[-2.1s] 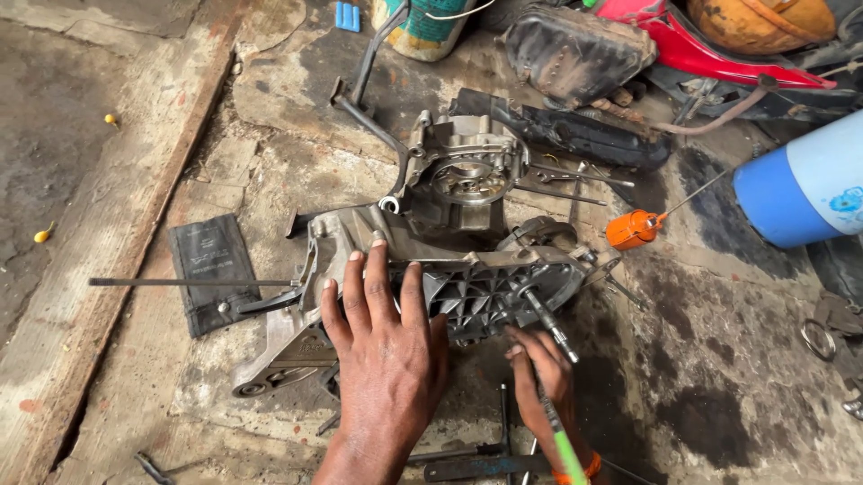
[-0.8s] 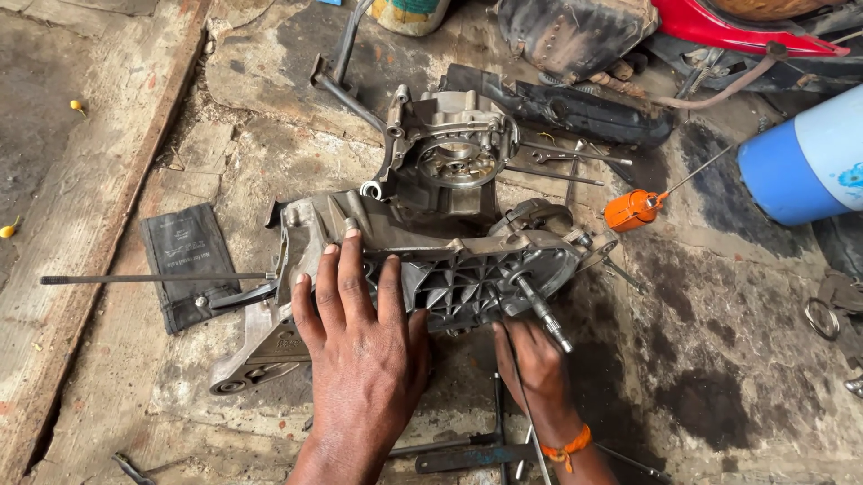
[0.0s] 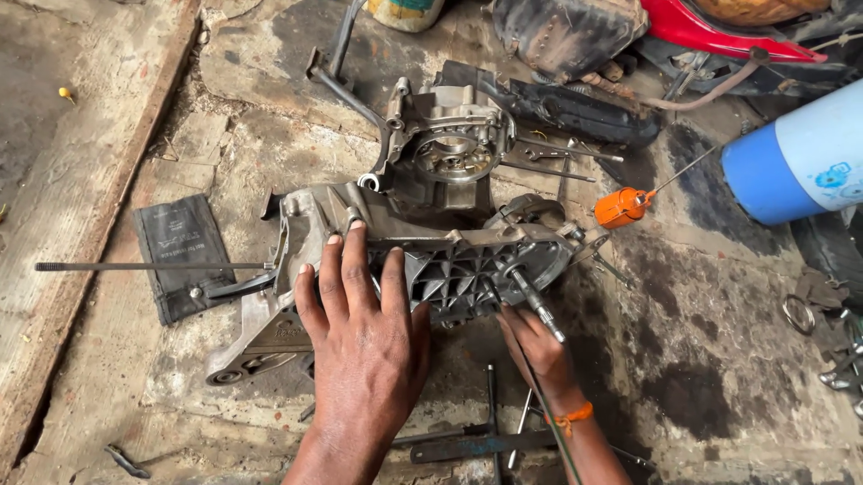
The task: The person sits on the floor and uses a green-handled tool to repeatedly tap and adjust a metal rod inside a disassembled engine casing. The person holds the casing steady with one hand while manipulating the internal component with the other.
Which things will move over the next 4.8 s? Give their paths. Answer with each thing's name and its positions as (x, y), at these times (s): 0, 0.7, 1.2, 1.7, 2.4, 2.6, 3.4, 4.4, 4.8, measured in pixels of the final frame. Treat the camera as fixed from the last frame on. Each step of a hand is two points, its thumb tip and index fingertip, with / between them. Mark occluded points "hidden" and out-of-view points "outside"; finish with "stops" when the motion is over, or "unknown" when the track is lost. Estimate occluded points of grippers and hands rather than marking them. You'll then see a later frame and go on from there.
green-handled metal tool: (545, 407) (538, 408) (535, 403) (555, 412) (498, 426) (494, 426) (476, 430) stops
dark grey rag: hidden hidden hidden hidden hidden (460, 386) (441, 356) (428, 361) (442, 360)
left hand: (422, 311)/(388, 253) (424, 310)/(387, 256) (425, 310)/(387, 256) (434, 313)/(405, 260) (411, 356)/(393, 348) (462, 347)/(451, 353) (456, 297)/(442, 256) (411, 278)/(344, 204) (414, 277)/(346, 203)
right hand: (504, 327)/(506, 310) (500, 323)/(503, 310) (500, 315)/(501, 303) (495, 318)/(497, 315) (502, 395)/(495, 396) (497, 384)/(485, 367) (458, 328)/(467, 318) (483, 335)/(489, 326) (458, 332)/(474, 290)

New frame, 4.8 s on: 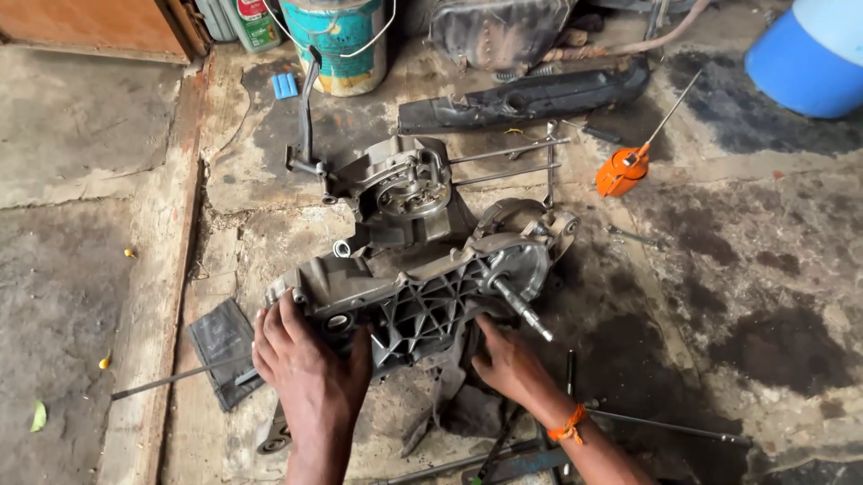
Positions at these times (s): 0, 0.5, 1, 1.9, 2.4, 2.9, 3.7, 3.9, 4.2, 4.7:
left hand: (364, 330)/(281, 293) (391, 335)/(287, 297) (382, 335)/(289, 293) (376, 336)/(284, 297) (370, 332)/(282, 296) (365, 334)/(277, 293) (376, 353)/(275, 290) (368, 350)/(271, 290) (364, 350)/(275, 288) (373, 348)/(270, 293)
right hand: (473, 355)/(478, 310) (480, 357)/(483, 313) (494, 354)/(489, 312) (496, 351)/(503, 335) (481, 321)/(480, 310) (492, 335)/(482, 291) (453, 355)/(463, 299) (463, 353)/(466, 292) (487, 355)/(480, 292) (446, 352)/(458, 296)

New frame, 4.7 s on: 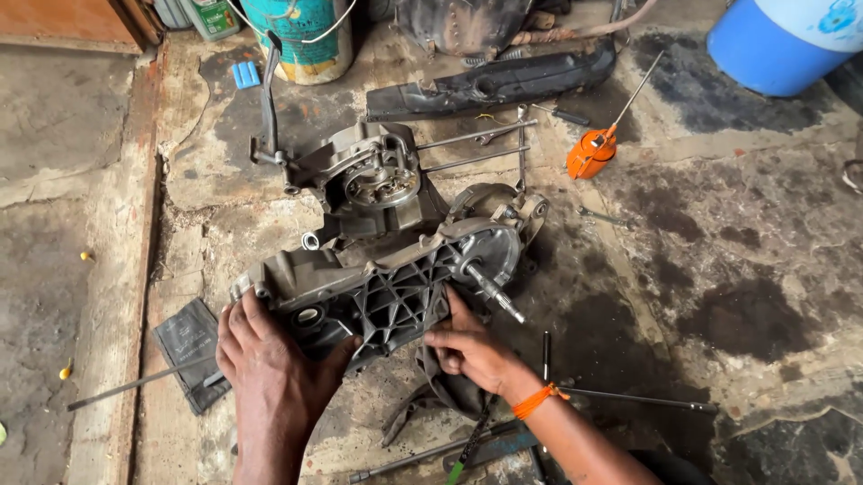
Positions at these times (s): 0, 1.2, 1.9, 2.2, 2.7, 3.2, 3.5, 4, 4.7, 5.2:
left hand: (354, 342)/(242, 291) (338, 337)/(236, 292) (342, 347)/(244, 290) (339, 344)/(242, 288) (337, 344)/(248, 289) (337, 345)/(245, 291) stops
right hand: (430, 341)/(441, 283) (442, 344)/(449, 287) (432, 344)/(437, 284) (449, 344)/(451, 281) (473, 324)/(466, 292) (444, 324)/(450, 287) (458, 320)/(454, 280) (461, 323)/(455, 299) (470, 328)/(477, 327) (451, 335)/(449, 313)

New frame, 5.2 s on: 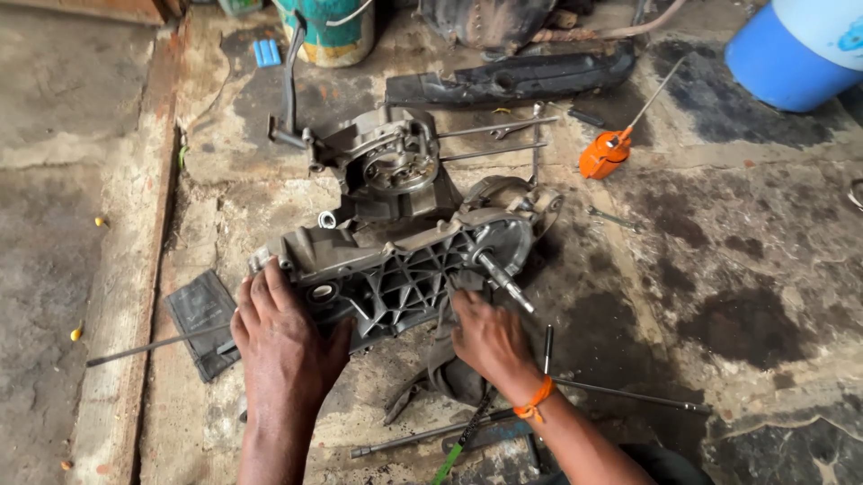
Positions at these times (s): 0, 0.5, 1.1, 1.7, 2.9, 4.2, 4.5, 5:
dark grey rag: (450, 360) (461, 359) (453, 361) (447, 365) (435, 360) (427, 359) stops
left hand: (350, 324)/(266, 258) (355, 321)/(272, 257) (353, 322)/(270, 261) (352, 323)/(268, 265) (354, 324)/(273, 261) (365, 324)/(286, 259) (373, 328)/(280, 263) (372, 326)/(275, 262)
right hand: (461, 323)/(461, 301) (489, 328)/(494, 318) (500, 308)/(496, 294) (462, 346)/(470, 336) (463, 339)/(454, 313) (446, 360)/(450, 358) (418, 381)/(441, 373) (433, 364)/(449, 369)

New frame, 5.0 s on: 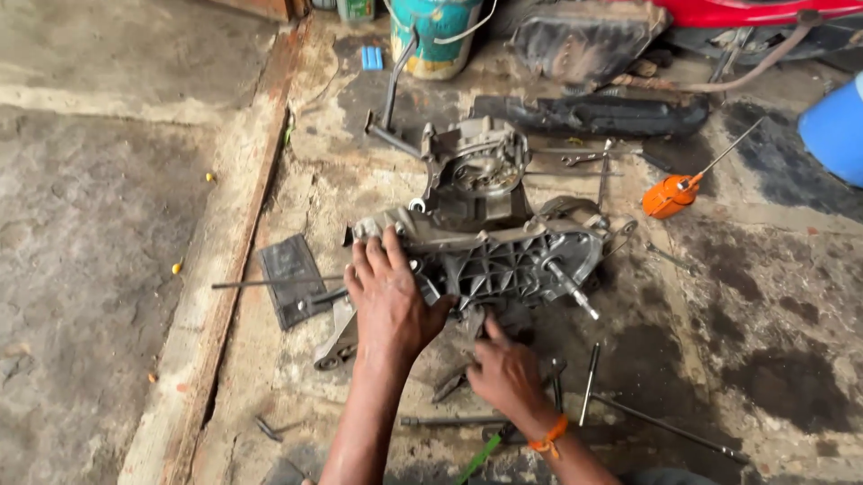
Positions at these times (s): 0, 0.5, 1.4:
dark grey rag: (468, 348) (486, 357) (455, 374)
right hand: (477, 356)/(493, 362) (493, 344)/(492, 347) (471, 354)/(474, 338)

